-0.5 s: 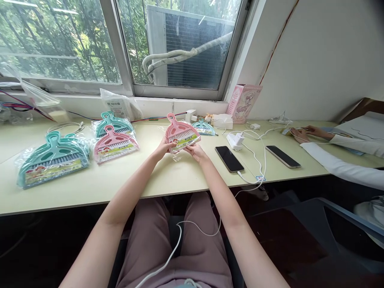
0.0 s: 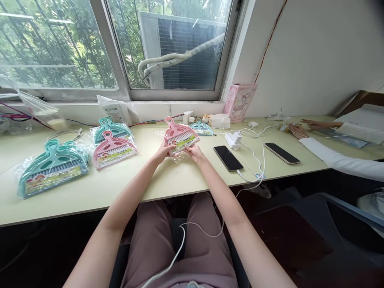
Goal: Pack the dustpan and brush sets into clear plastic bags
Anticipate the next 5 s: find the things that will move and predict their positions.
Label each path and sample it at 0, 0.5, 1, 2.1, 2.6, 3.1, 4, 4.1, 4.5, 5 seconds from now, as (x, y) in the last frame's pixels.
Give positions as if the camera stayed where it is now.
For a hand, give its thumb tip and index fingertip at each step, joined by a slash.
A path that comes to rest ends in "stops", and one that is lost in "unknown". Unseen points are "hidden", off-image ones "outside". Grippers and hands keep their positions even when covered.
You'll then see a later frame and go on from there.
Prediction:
pink dustpan and brush set in clear bag: (180, 136) (178, 136) (167, 141) (172, 143) (174, 139) (174, 142) (175, 142) (175, 141) (182, 133) (184, 134)
left hand: (178, 147)/(176, 139) (175, 146)/(174, 139) (161, 146)/(161, 143) (167, 150)/(168, 147) (169, 148)/(170, 145) (169, 149)/(170, 147) (170, 151)/(172, 144) (170, 150)/(172, 143) (164, 134)/(166, 130) (174, 143)/(173, 140)
right hand: (183, 147)/(186, 143) (183, 146)/(182, 143) (186, 150)/(181, 137) (186, 143)/(183, 145) (188, 140)/(185, 143) (187, 141)/(184, 145) (185, 145)/(191, 138) (186, 144)/(187, 140) (190, 141)/(193, 140) (192, 144)/(195, 141)

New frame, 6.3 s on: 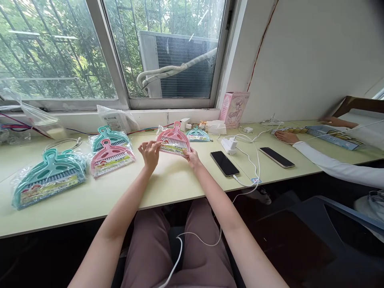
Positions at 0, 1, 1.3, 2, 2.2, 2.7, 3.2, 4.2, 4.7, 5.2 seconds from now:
right hand: (181, 150)/(184, 147) (183, 147)/(184, 146) (180, 152)/(187, 146) (184, 148)/(184, 146) (184, 147)/(184, 146) (185, 144)/(183, 147) (188, 145)/(185, 147) (183, 145)/(182, 149) (181, 150)/(184, 149) (182, 149)/(184, 149)

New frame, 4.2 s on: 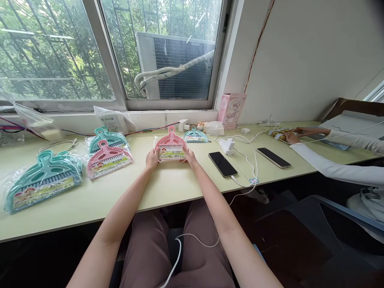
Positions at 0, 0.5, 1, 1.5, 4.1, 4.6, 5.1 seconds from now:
pink dustpan and brush set in clear bag: (172, 147) (174, 147) (173, 145) (175, 145) (167, 159) (170, 158) (169, 156)
left hand: (159, 147)/(161, 153) (168, 151)/(163, 153) (167, 149)/(162, 152) (171, 152)/(163, 152) (147, 155)/(149, 160) (109, 177)/(111, 170) (104, 172)/(106, 172)
right hand: (181, 146)/(180, 150) (180, 152)/(182, 150) (181, 150)/(183, 150) (178, 152)/(185, 149) (184, 147)/(182, 149) (160, 164)/(157, 158) (124, 167)/(123, 167)

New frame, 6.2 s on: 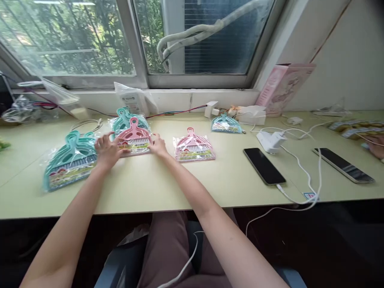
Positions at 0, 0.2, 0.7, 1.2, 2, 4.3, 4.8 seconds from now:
pink dustpan and brush set in clear bag: (133, 139) (144, 137) (139, 138) (141, 137) (146, 147) (179, 149) (183, 153)
left hand: (129, 147)/(125, 142) (137, 143)/(134, 135) (153, 141)/(157, 131) (151, 133)/(152, 126) (158, 142)/(159, 137) (163, 129)/(167, 127) (178, 149)/(171, 143)
right hand: (148, 147)/(154, 134) (154, 146)/(157, 136) (155, 144)/(156, 136) (154, 145)/(157, 136) (161, 160)/(152, 156) (195, 151)/(195, 146) (203, 146)/(201, 139)

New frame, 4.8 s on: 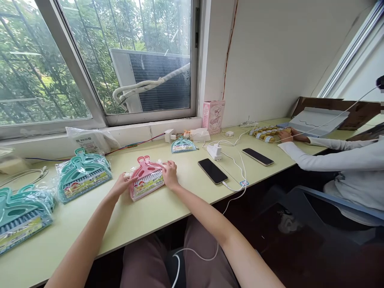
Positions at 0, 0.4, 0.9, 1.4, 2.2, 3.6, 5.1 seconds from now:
pink dustpan and brush set in clear bag: (147, 179) (149, 174) (152, 167) (154, 167) (156, 166) (155, 164) hidden
left hand: (141, 177)/(135, 173) (143, 168)/(138, 178) (147, 171)/(147, 162) unknown
right hand: (164, 168)/(162, 163) (157, 179)/(165, 159) (160, 171)/(171, 155) (161, 171)/(165, 164) (165, 169)/(172, 159) (161, 170)/(167, 163) (165, 170)/(161, 169)

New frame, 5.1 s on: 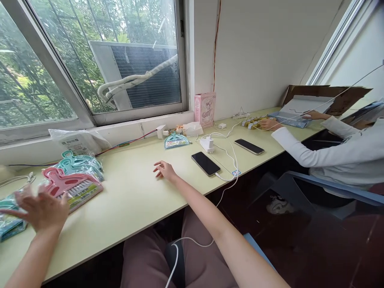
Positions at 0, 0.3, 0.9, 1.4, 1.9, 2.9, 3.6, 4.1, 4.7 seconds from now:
teal dustpan and brush set in clear bag: (176, 141) (176, 141) (176, 141) (174, 140) (173, 142) (148, 167) (149, 164) (139, 165) (139, 159)
right hand: (158, 167)/(154, 166) (157, 168)/(154, 168) (162, 164)/(157, 164) (166, 153)/(166, 145) (163, 154)/(163, 149) (142, 181)/(142, 174) (146, 180)/(150, 175) (145, 174)/(147, 176) (149, 164)/(153, 164)

